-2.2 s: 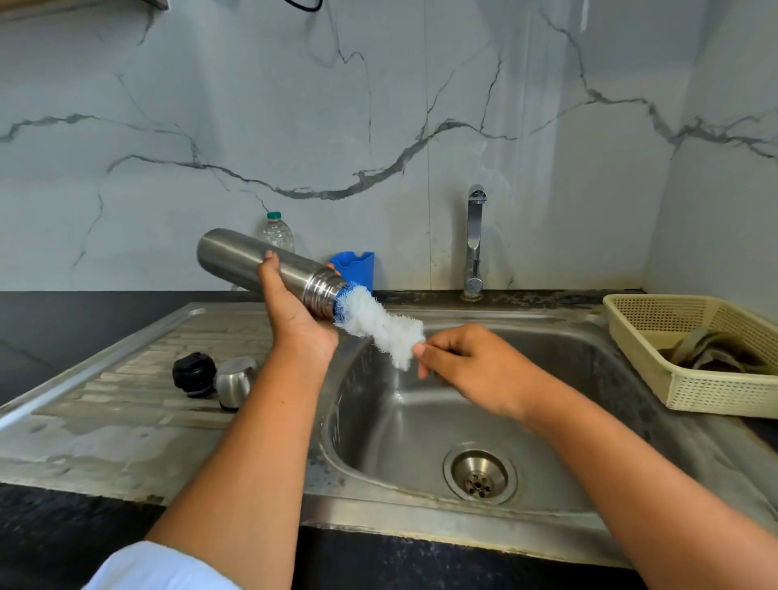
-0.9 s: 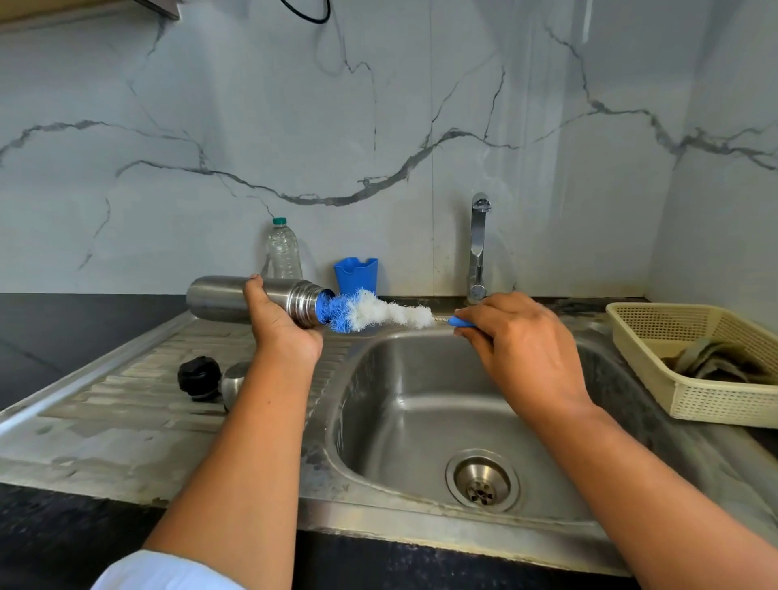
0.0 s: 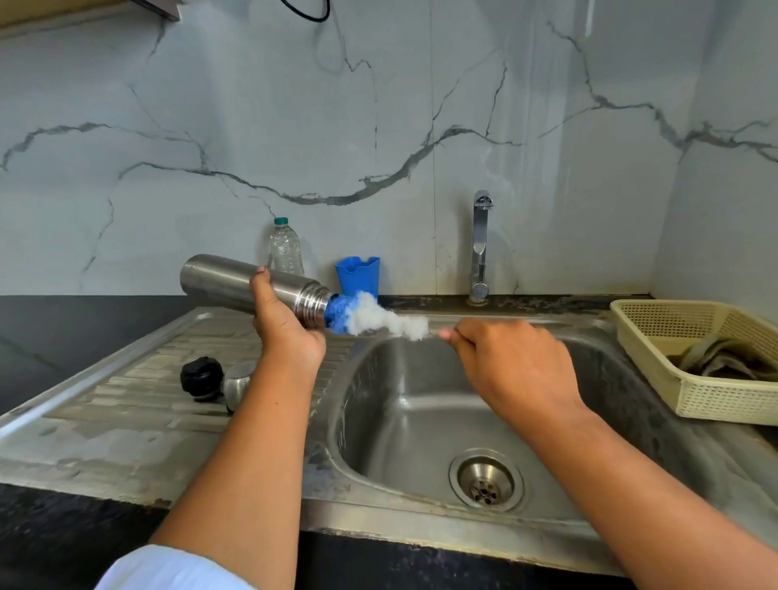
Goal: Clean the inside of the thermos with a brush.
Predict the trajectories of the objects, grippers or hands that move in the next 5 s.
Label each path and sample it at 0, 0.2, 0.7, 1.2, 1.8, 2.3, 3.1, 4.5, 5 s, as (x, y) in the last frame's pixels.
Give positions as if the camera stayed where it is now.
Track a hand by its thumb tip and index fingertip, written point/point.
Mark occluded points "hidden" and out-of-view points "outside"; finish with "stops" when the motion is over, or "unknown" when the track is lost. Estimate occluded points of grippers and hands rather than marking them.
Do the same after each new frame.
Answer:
stainless steel thermos: (258, 290) (263, 291) (265, 291) (256, 282) (250, 291) (266, 291) (267, 273) (240, 282) (258, 273)
blue and white bottle brush: (391, 321) (391, 340) (393, 318) (391, 313) (394, 319) (398, 316) (403, 322) (447, 340) (445, 302)
left hand: (275, 263)/(288, 278) (267, 264)/(293, 272) (279, 261)/(296, 274) (270, 255)/(291, 267) (270, 259)/(278, 279) (284, 260)/(299, 272) (280, 247)/(306, 256) (258, 257)/(264, 277) (283, 250)/(278, 275)
right hand: (443, 329)/(473, 353) (445, 339)/(443, 384) (445, 326)/(466, 341) (444, 322)/(464, 345) (448, 327)/(479, 348) (450, 325)/(479, 343) (446, 335)/(456, 372) (494, 348)/(506, 378) (470, 350)/(475, 355)

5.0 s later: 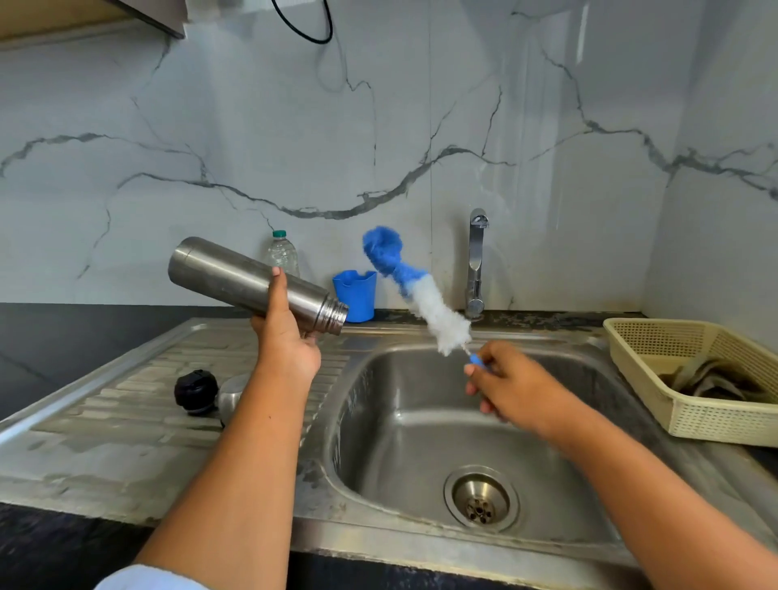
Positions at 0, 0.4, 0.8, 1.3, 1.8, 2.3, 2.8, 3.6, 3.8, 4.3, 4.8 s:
stainless steel thermos: (257, 287) (251, 299) (270, 291) (254, 294) (282, 286) (241, 299) (271, 289) (290, 271) (276, 282) (294, 285) (308, 289)
blue and white bottle brush: (442, 319) (420, 329) (416, 318) (414, 327) (425, 318) (420, 324) (424, 310) (441, 314) (449, 311) (422, 327) (430, 328)
left hand: (282, 264)/(277, 289) (290, 267)/(285, 285) (307, 263)/(306, 277) (299, 263)/(292, 274) (328, 272)/(306, 277) (286, 265)/(270, 283) (317, 267)/(299, 276) (332, 269)/(308, 264) (306, 264)/(306, 271) (283, 261)/(319, 274) (292, 266)/(334, 281)
right hand: (467, 367)/(472, 372) (446, 362)/(440, 385) (441, 349)/(430, 374) (440, 356)/(434, 386) (453, 346)/(446, 370) (455, 355)/(459, 385) (455, 341)/(460, 370) (470, 345)/(465, 371) (473, 345)/(468, 360) (458, 357)/(453, 378) (462, 361)/(448, 370)

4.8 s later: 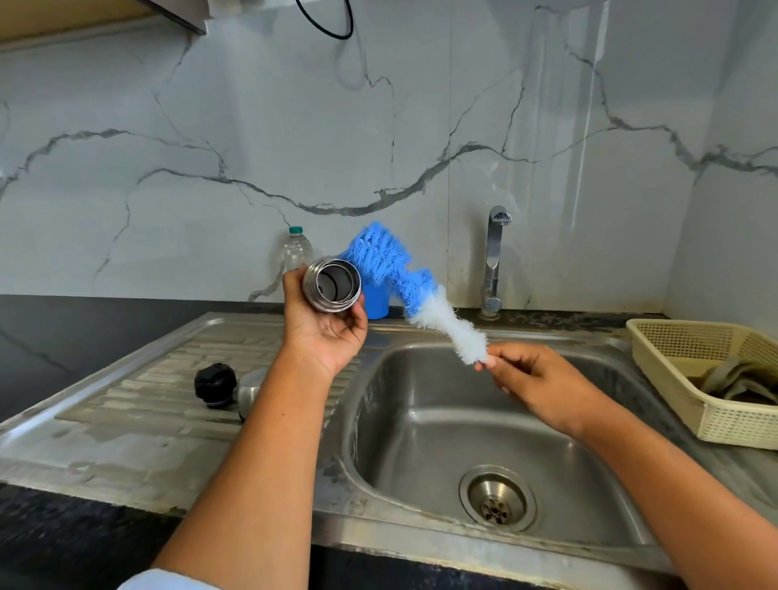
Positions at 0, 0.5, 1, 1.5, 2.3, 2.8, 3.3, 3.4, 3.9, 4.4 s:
stainless steel thermos: (328, 283) (358, 295) (352, 287) (356, 287) (298, 282) (282, 285) (317, 279) (306, 281) (282, 291) (293, 300)
blue and white bottle brush: (451, 325) (464, 326) (482, 335) (474, 337) (451, 338) (444, 351) (444, 346) (456, 343) (448, 315) (440, 333)
left hand: (313, 261)/(355, 276) (353, 260)/(387, 285) (346, 255)/(379, 281) (346, 256)/(383, 279) (325, 257)/(336, 269) (332, 266)/(310, 271) (368, 275)/(345, 269) (356, 267)/(333, 266) (326, 261)/(307, 275) (332, 266)/(322, 287)
right hand: (484, 359)/(469, 367) (492, 356)/(479, 366) (507, 359)/(499, 372) (496, 365)/(489, 376) (483, 363)/(478, 389) (476, 373)/(471, 400) (474, 374)/(461, 394) (483, 376)/(468, 391) (464, 357)/(457, 366) (466, 364)/(453, 374)

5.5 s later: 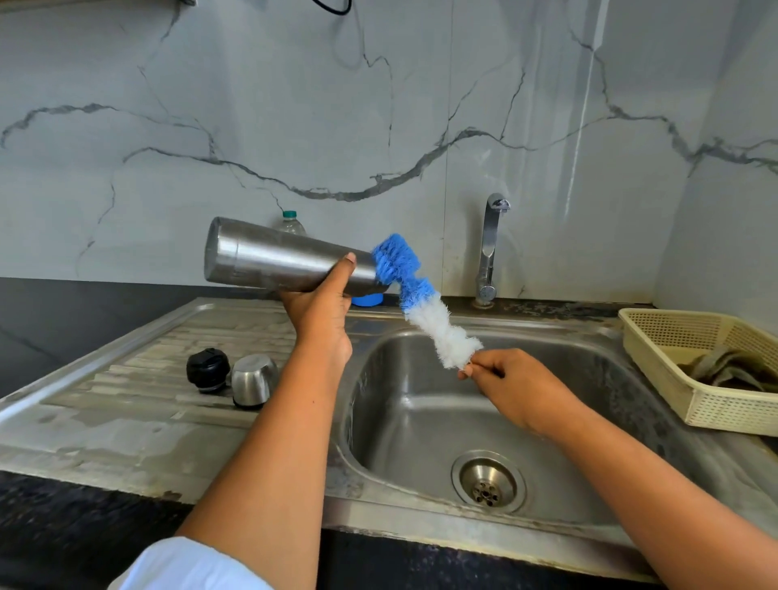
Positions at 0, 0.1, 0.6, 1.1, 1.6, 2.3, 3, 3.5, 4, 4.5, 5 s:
stainless steel thermos: (299, 262) (306, 262) (298, 260) (298, 266) (279, 275) (277, 290) (278, 291) (288, 280) (293, 280) (285, 272) (309, 268)
blue and white bottle brush: (441, 331) (438, 330) (439, 331) (435, 323) (434, 324) (433, 314) (441, 338) (441, 329) (448, 326) (471, 312) (462, 317)
left hand: (354, 258)/(312, 263) (361, 261)/(318, 263) (350, 258)/(307, 261) (351, 256)/(313, 264) (332, 252)/(302, 266) (315, 250)/(308, 272) (301, 247)/(315, 275) (316, 244)/(323, 268) (326, 251)/(326, 271) (326, 248)/(308, 263) (354, 255)/(328, 260)
right hand: (469, 366)/(457, 376) (462, 364)/(451, 378) (466, 364)/(454, 378) (460, 355)/(448, 370) (462, 358)/(454, 375) (464, 352)/(449, 362) (469, 368)/(456, 374) (472, 352)/(459, 367) (480, 344)/(468, 355) (511, 324)/(506, 336) (506, 324)/(505, 346)

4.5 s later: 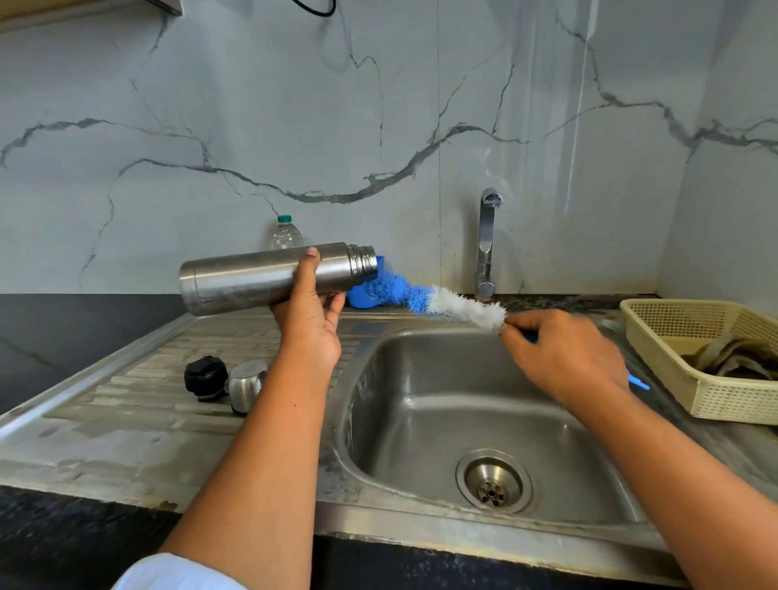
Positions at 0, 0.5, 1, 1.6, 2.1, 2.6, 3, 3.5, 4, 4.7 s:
stainless steel thermos: (277, 276) (301, 272) (299, 278) (303, 273) (279, 276) (280, 278) (279, 277) (270, 275) (271, 279) (298, 279)
blue and white bottle brush: (466, 309) (456, 315) (489, 276) (466, 303) (480, 297) (476, 288) (479, 290) (476, 296) (478, 296) (450, 307)
left hand: (317, 251)/(301, 266) (346, 256)/(321, 263) (325, 257)/(330, 271) (322, 257)/(331, 267) (309, 257)/(308, 271) (316, 259)/(305, 275) (319, 257)/(304, 272) (308, 253)/(296, 267) (309, 255)/(294, 271) (329, 254)/(319, 271)
right hand: (507, 320)/(502, 332) (500, 321)/(501, 343) (531, 299)/(523, 309) (506, 325)/(505, 346) (521, 315)/(520, 332) (524, 306)/(517, 306) (529, 304)/(525, 308) (525, 307)/(519, 313) (528, 312)/(523, 326) (481, 341)/(475, 349)

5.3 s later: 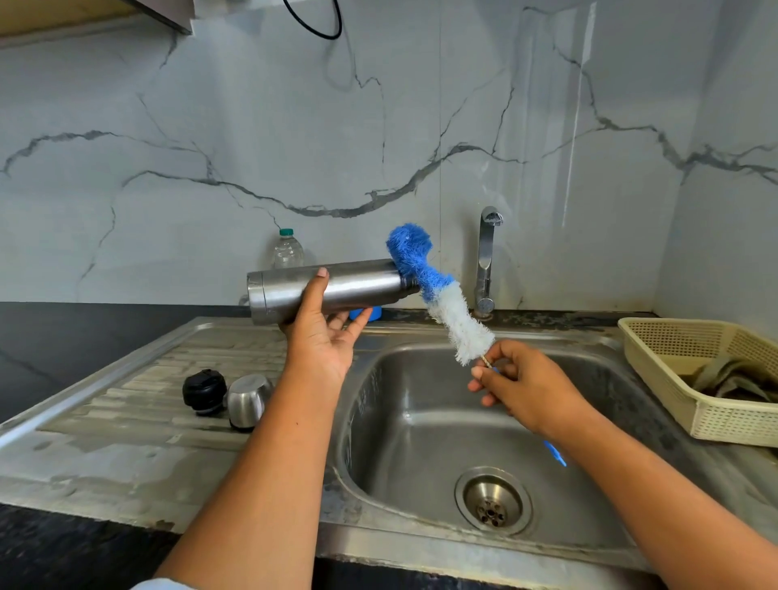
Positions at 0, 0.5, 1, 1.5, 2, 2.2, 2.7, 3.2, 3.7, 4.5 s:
stainless steel thermos: (333, 288) (339, 294) (343, 293) (340, 287) (349, 283) (373, 286) (343, 281) (365, 281) (355, 281) (380, 276)
blue and white bottle brush: (461, 322) (461, 324) (469, 331) (474, 334) (479, 337) (475, 324) (465, 344) (465, 331) (460, 340) (471, 331)
left hand: (334, 271)/(326, 285) (323, 272)/(315, 293) (332, 274)/(328, 289) (331, 273)/(334, 292) (337, 271)/(332, 284) (365, 276)/(359, 284) (335, 272)/(327, 279) (357, 273)/(349, 275) (351, 273)/(345, 276) (349, 268)/(326, 277)
right hand: (476, 369)/(481, 370) (474, 348)/(471, 358) (483, 336)/(478, 337) (487, 337)/(482, 353) (491, 339)/(487, 355) (483, 327)/(477, 345) (476, 339)/(475, 371) (474, 329)/(471, 359) (471, 338)/(471, 371) (483, 331)/(476, 349)

